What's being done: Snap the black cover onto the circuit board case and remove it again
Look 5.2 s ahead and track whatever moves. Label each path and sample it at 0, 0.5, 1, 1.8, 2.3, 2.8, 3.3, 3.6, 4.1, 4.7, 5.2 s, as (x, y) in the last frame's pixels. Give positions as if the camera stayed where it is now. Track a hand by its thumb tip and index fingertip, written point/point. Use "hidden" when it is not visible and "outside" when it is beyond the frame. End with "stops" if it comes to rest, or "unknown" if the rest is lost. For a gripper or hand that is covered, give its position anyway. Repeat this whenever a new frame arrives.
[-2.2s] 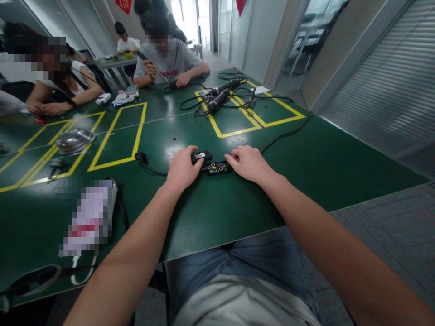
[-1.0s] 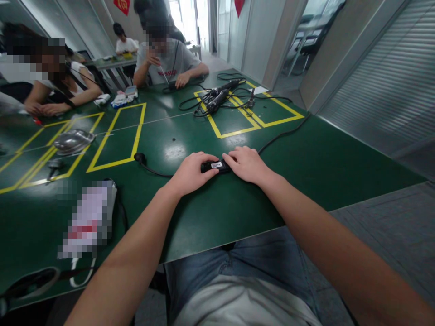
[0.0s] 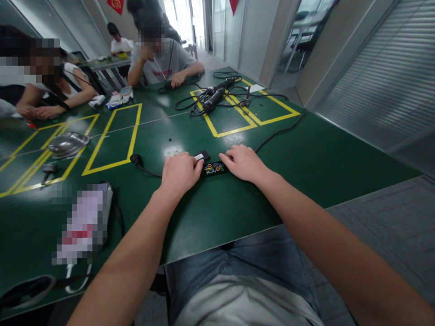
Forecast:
black cover with white label: (200, 157) (200, 157) (201, 157) (213, 167) (215, 166) (198, 156) (199, 155) (199, 155) (199, 155) (200, 155) (209, 157)
left hand: (201, 160)/(194, 171) (202, 157)/(196, 171) (202, 161)/(196, 165) (214, 172)/(215, 163) (215, 173)/(216, 163) (194, 160)/(192, 154) (204, 162)/(197, 171) (201, 158)/(197, 170) (202, 161)/(198, 174) (205, 163)/(198, 167) (203, 162)/(204, 146)

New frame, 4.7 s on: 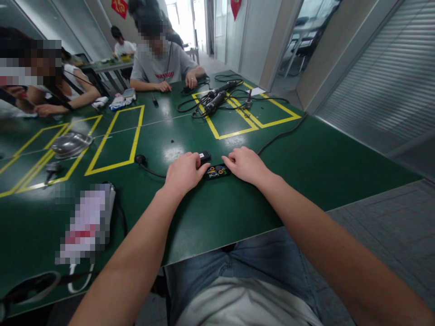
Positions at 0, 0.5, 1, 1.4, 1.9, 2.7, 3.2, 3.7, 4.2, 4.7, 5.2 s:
black cover with white label: (202, 157) (211, 158) (216, 169) (216, 169) (215, 168) (199, 157) (199, 157) (202, 156) (214, 164) (217, 170) (218, 170)
left hand: (206, 165)/(200, 168) (205, 164)/(206, 148) (215, 177)/(219, 165) (215, 178)/(218, 165) (217, 175)/(219, 164) (205, 165)/(199, 176) (206, 162)/(199, 176) (206, 164)/(200, 165) (214, 170)/(216, 158) (217, 178)/(220, 167) (218, 178)/(221, 167)

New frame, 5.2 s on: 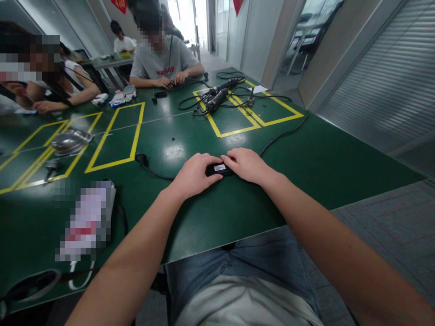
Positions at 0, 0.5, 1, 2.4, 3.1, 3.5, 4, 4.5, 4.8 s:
black cover with white label: (218, 168) (204, 155) (199, 156) (201, 156) (219, 169) (217, 167) (210, 158) (200, 155) (199, 155)
left hand: (219, 177)/(221, 165) (204, 161)/(201, 159) (205, 161)/(197, 170) (198, 161)/(199, 146) (213, 175)/(225, 167) (212, 176)/(220, 162) (207, 165)/(209, 155) (195, 159)/(196, 161) (202, 164)/(197, 172)
right hand: (220, 157)/(228, 168) (226, 153)/(229, 165) (226, 154)/(232, 167) (226, 151)/(232, 166) (220, 155)/(231, 166) (221, 157)/(230, 167) (228, 151)/(228, 163) (227, 153)/(232, 166) (224, 155)/(233, 168)

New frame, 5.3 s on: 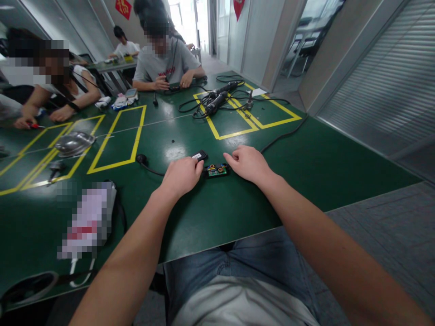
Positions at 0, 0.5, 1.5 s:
black cover with white label: (198, 157) (199, 157) (215, 169)
left hand: (201, 162)/(196, 171) (198, 162)/(195, 155) (213, 176)/(217, 164)

